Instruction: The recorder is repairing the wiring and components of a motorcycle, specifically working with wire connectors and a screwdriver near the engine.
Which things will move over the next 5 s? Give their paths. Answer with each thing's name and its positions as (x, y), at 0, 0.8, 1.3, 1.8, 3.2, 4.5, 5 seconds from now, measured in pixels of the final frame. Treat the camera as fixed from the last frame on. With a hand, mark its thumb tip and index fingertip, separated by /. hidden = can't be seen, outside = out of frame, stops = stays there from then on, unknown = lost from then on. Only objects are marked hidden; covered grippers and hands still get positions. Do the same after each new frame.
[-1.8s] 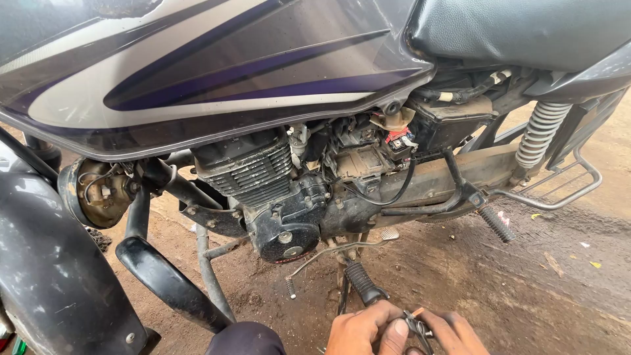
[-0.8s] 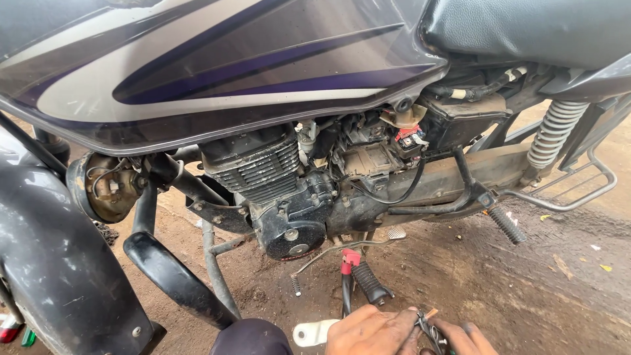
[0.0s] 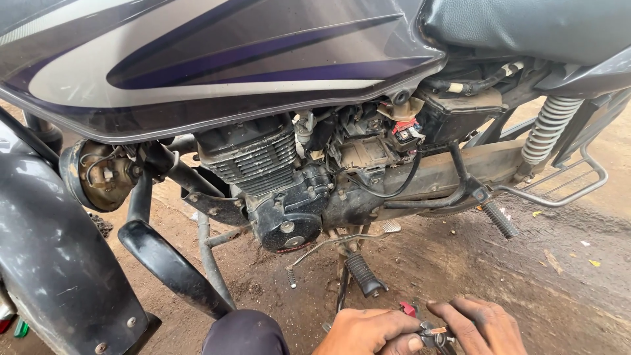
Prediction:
black cable with red terminal cap: (412, 319) (347, 287) (363, 293) (363, 289) (396, 290) (416, 206) (405, 204)
green-handled wire stripper: (438, 341) (428, 326) (429, 329) (440, 328) hidden hidden hidden
left hand: (419, 343)/(416, 330) (415, 324)/(412, 310) (428, 341)/(397, 336) (414, 336)/(382, 338) (385, 294)/(394, 294) (426, 206)/(429, 199) (414, 203)/(415, 195)
right hand: (443, 334)/(439, 306) (436, 334)/(430, 310) (433, 341)/(426, 314) (433, 335)/(430, 309) unknown

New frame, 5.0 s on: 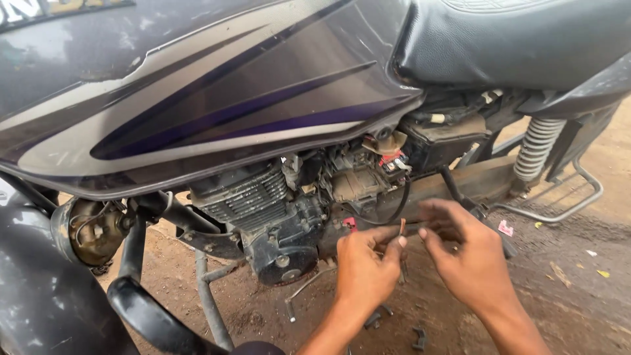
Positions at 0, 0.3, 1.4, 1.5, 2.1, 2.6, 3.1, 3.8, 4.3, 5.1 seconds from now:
black cable with red terminal cap: (392, 239) (390, 237) (387, 240) (389, 242) (389, 240) (388, 240) (395, 249) (397, 248) (405, 249) (405, 298)
left hand: (401, 238)/(402, 228) (400, 238)/(401, 225) (397, 241)/(399, 230) (401, 243)/(401, 232) (398, 242)/(400, 229) (397, 241)/(400, 230) (401, 247)/(405, 235) (405, 251)/(411, 242) (401, 244)/(410, 244) (400, 245)/(409, 246)
right hand: (422, 231)/(422, 207) (415, 239)/(408, 213) (418, 241)/(410, 223) (420, 242)/(412, 227) (426, 244)/(411, 221) (426, 241)/(411, 223) (412, 246)/(418, 235) (416, 245)/(419, 223) (426, 242)/(422, 229) (430, 244)/(419, 228)

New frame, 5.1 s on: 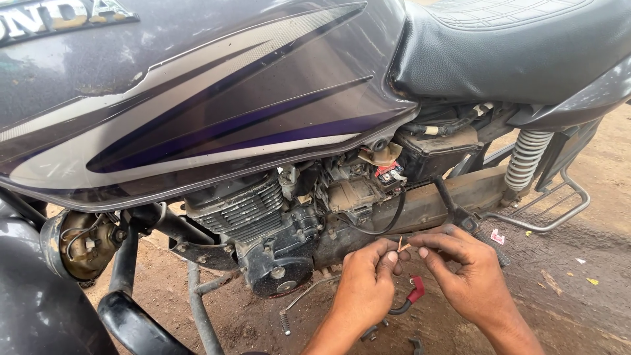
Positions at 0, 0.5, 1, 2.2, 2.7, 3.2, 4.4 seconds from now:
black cable with red terminal cap: (400, 308) (402, 314) (399, 342) (387, 324) (385, 323) (387, 321) (393, 325)
left hand: (394, 254)/(404, 255) (396, 258)/(406, 261) (413, 278)/(421, 291) (397, 262)/(406, 261) (394, 250)/(396, 255) (384, 246)/(389, 251) (406, 266)/(410, 259)
right hand: (423, 253)/(413, 237) (428, 257)/(410, 237) (438, 263)/(423, 252) (419, 268)/(415, 252) (408, 268)/(409, 257) (400, 262)/(402, 254) (419, 272)/(422, 258)

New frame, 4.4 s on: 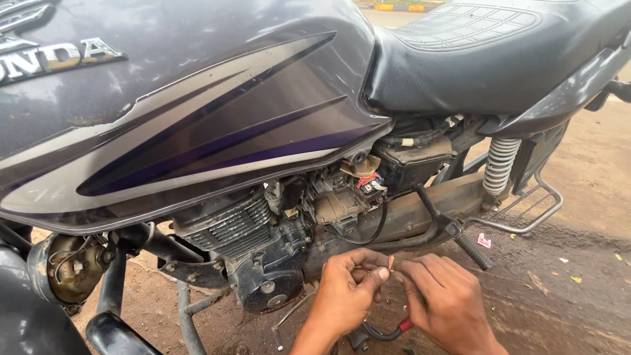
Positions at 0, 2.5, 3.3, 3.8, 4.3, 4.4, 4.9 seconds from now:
black cable with red terminal cap: (377, 333) (400, 347) outside outside outside outside outside
left hand: (387, 274)/(391, 267) (404, 302)/(408, 296) (456, 352)/outside outside outside outside outside

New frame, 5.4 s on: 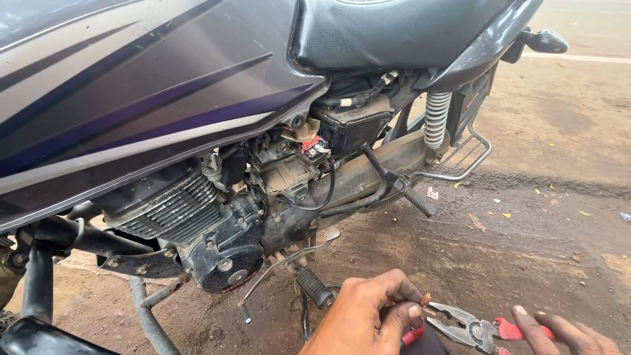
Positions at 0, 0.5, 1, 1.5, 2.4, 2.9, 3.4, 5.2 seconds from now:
black cable with red terminal cap: (412, 327) (410, 324) (405, 328) outside hidden hidden (436, 338) (397, 285)
red-handled pliers: (485, 332) (490, 342) (501, 343) (522, 346) (482, 353) outside (513, 343) (501, 331)
left hand: (406, 308)/(414, 305) (406, 306)/(417, 303) (401, 308)/(415, 306) outside/(432, 354) outside (415, 353)/(414, 344) (423, 350)/(428, 334) (417, 339)/(420, 317)
right hand: (525, 344)/(519, 311) outside/(521, 329) unknown

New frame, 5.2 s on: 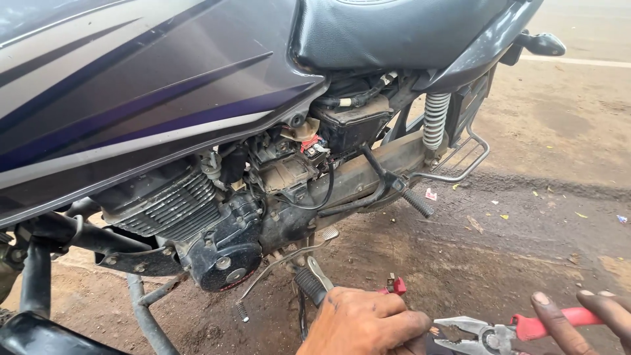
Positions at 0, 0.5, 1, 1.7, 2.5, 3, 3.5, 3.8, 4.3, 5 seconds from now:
black cable with red terminal cap: (396, 290) (380, 282) (373, 276) (413, 321) (393, 290) (370, 294) (385, 292) (407, 305) (371, 311) (318, 318)
red-handled pliers: (499, 336) (479, 344) (468, 348) (476, 316) hidden hidden hidden hidden hidden outside
left hand: (416, 345)/(420, 322) (413, 340)/(413, 325) (409, 330)/(410, 327) (406, 316)/(411, 314) (389, 289)/(399, 289) (371, 282)/(388, 279) (386, 287)/(396, 299) (394, 302)/(405, 313) (408, 314)/(412, 320) (302, 262)/(310, 259)

